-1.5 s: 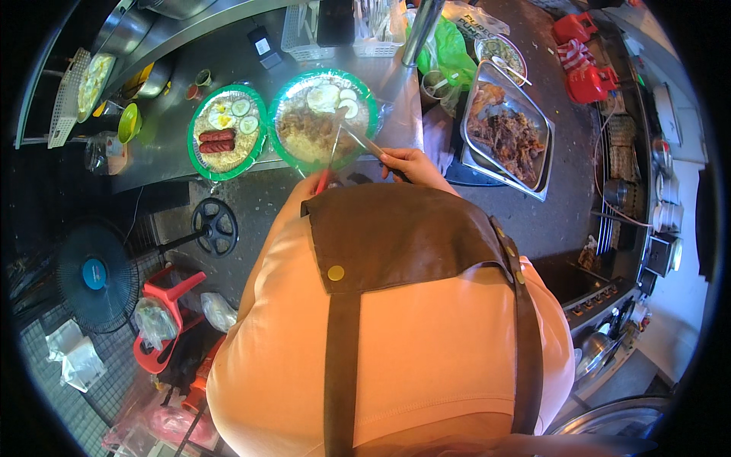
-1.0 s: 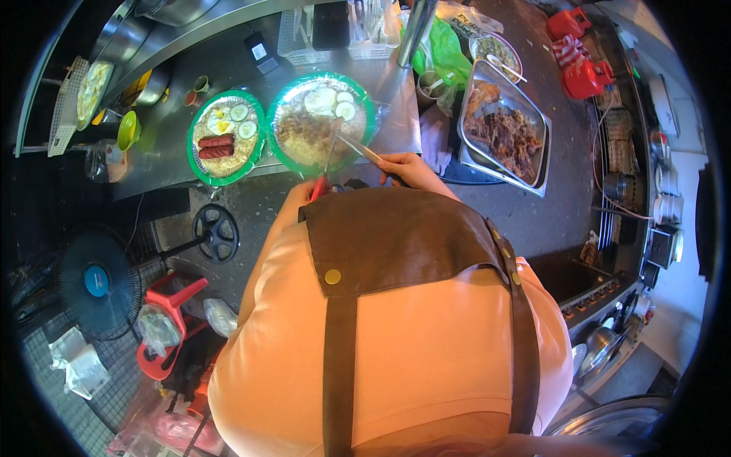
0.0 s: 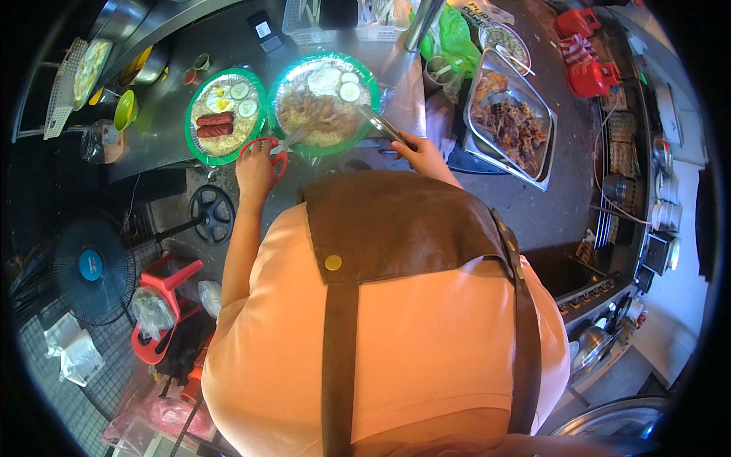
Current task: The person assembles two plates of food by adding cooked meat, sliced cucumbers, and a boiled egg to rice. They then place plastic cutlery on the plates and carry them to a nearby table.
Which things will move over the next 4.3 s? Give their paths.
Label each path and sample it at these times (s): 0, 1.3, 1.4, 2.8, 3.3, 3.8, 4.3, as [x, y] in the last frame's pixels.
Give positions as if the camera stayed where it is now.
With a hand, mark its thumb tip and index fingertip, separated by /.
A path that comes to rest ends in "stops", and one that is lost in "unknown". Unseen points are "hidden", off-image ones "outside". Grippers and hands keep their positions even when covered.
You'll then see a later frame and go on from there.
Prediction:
red-handled scissors: [275, 151] [508, 129] stops
metal tongs: [386, 127] [507, 159] [517, 145] stops
left hand: [275, 157]/[271, 145] [490, 112]/[500, 103] [484, 92]/[494, 82] outside outside outside outside
right hand: [394, 146]/[394, 140] [527, 158]/[530, 154] [527, 159]/[530, 155] [526, 211]/[532, 202] [512, 215]/[517, 206] [487, 227]/[491, 215] [488, 225]/[491, 214]

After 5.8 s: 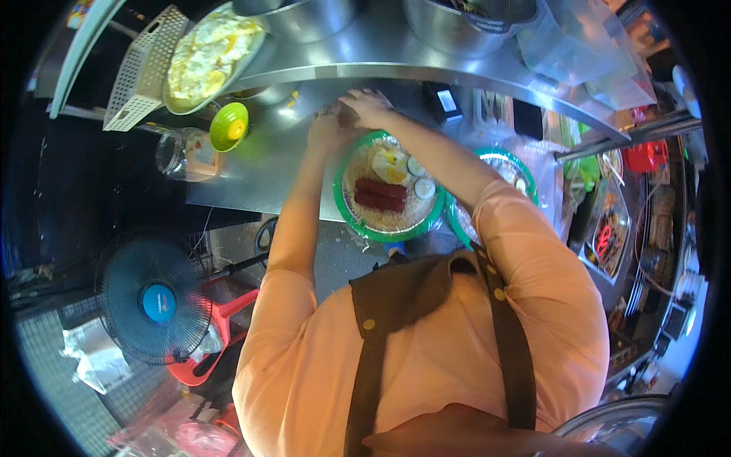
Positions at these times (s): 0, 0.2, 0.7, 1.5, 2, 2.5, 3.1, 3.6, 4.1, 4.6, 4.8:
small cup of red sauce: hidden [335, 110] [366, 151] [396, 155] [384, 173] stops
small cup of dark sauce: hidden [355, 109] [462, 154] [505, 165] [518, 172] stops
white plastic cutlery: hidden hidden hidden hidden hidden hidden hidden hidden [502, 131] [551, 153] [593, 199]
white plastic cutlery: hidden hidden hidden hidden hidden hidden hidden hidden hidden [575, 156] [600, 231]
left hand: [352, 131]/[340, 102] [358, 122]/[350, 105] [369, 162]/[374, 136] [419, 176]/[424, 146] [516, 113]/[515, 107] [511, 97]/[504, 85] [507, 85]/[499, 80] [496, 81]/[487, 82] [501, 152]/[497, 160] [541, 181]/[536, 188] [585, 219]/[579, 220]
right hand: [359, 125]/[341, 98] [362, 119]/[353, 100] [467, 170]/[461, 148] [514, 179]/[513, 162] [528, 193]/[540, 166] [552, 126]/[557, 121] [550, 113]/[549, 115] [549, 110]/[550, 111] [530, 105]/[527, 105] [578, 137]/[569, 137] [603, 211]/[595, 215]

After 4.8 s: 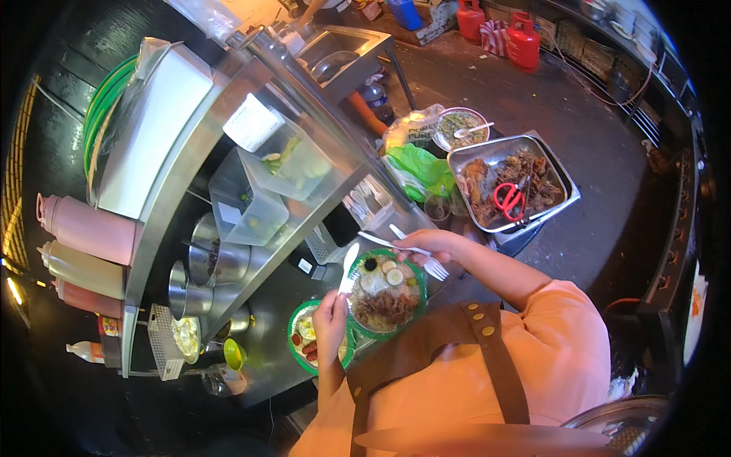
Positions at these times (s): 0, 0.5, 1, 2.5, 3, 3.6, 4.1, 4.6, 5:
white plastic cutlery: [347, 270] [464, 294] [472, 296] [430, 302] [420, 308] [389, 326] [339, 321] [357, 314] [355, 319]
white plastic cutlery: [418, 252] [479, 285] [500, 288] [459, 274] [448, 328] [422, 317] [456, 274] [446, 280] [434, 280]
left hand: [343, 296]/[349, 296] [423, 302]/[435, 288] [417, 301]/[428, 285] [421, 300]/[431, 282] [440, 322]/[458, 327] [406, 331]/[416, 334] [343, 329]/[338, 323] [354, 319]/[355, 308] [338, 303]/[351, 300]
right hand: [395, 243]/[395, 252] [452, 282]/[448, 292] [473, 287]/[468, 300] [471, 280]/[469, 272] [484, 301]/[476, 296] [445, 297]/[441, 286] [460, 282]/[455, 292] [452, 272]/[440, 293] [434, 267]/[423, 289]

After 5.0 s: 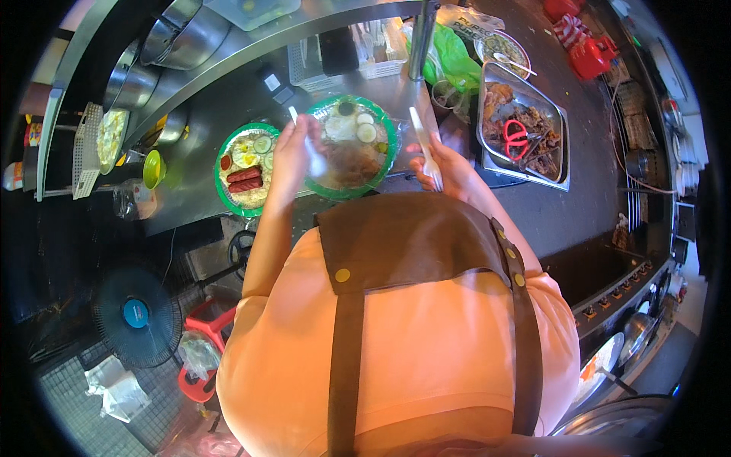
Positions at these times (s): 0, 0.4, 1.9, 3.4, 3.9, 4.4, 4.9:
white plastic cutlery: [426, 149] [387, 155] hidden hidden hidden [227, 202] [227, 202]
left hand: [300, 119]/[317, 123] [377, 128]/[387, 134] [215, 175]/[207, 166] outside [375, 27]/outside [307, 188]/[300, 180] [323, 184]/[316, 174]
right hand: [433, 135]/[408, 151] [391, 137]/[372, 157] [382, 119]/[386, 121] [399, 155]/[383, 124] [396, 153]/[382, 125] [400, 127]/[381, 125] [403, 120]/[380, 121]

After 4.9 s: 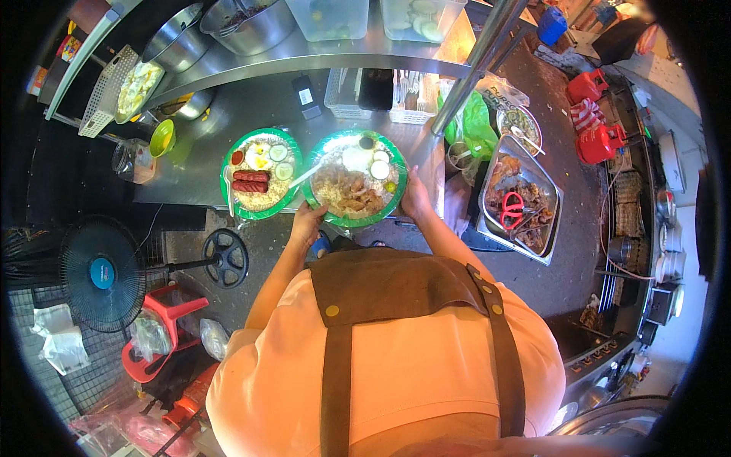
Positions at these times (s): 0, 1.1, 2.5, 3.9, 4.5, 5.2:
green plate of rice and meat: [354, 178] [376, 185] [386, 176] [384, 182] [405, 183] [414, 187]
green plate of rice and sausages: [262, 174] [262, 174] [262, 174] [262, 174] [267, 174] [284, 171]
left hand: [325, 205]/[321, 194] [342, 220]/[342, 210] [347, 224]/[340, 223] [377, 125]/[409, 99] [218, 188]/[215, 181] [255, 208]/[254, 192]
right hand: [416, 165]/[394, 161] [431, 156]/[393, 154] [451, 187]/[429, 173] [448, 190]/[426, 178] [461, 197]/[444, 183] [469, 208]/[454, 192]

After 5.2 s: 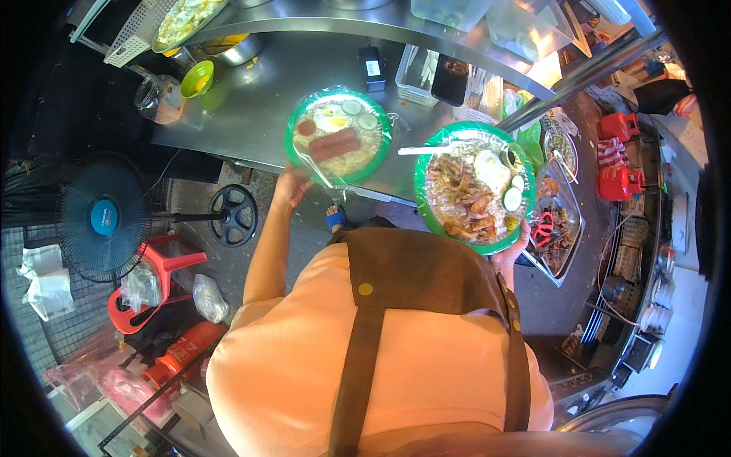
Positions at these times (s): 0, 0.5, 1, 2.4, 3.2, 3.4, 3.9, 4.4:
green plate of rice and meat: [474, 187] [475, 184] [478, 179] [478, 181] [484, 174] [485, 175] stops
green plate of rice and sausages: [338, 138] [342, 135] [342, 135] [341, 125] [399, 152] [431, 159] stops
left hand: [304, 171]/[304, 153] [319, 104]/[319, 100] [328, 103]/[328, 99] [284, 129]/[295, 123] [308, 181]/[312, 166] [289, 162]/[288, 152] [515, 170]/[517, 165] [507, 169]/[508, 167]
right hand: [524, 220]/[511, 202] [523, 218]/[511, 201] [523, 218]/[512, 200] [521, 222]/[511, 203] [529, 210]/[516, 191] [530, 208]/[516, 189] [531, 201]/[513, 182] [531, 201]/[514, 181]

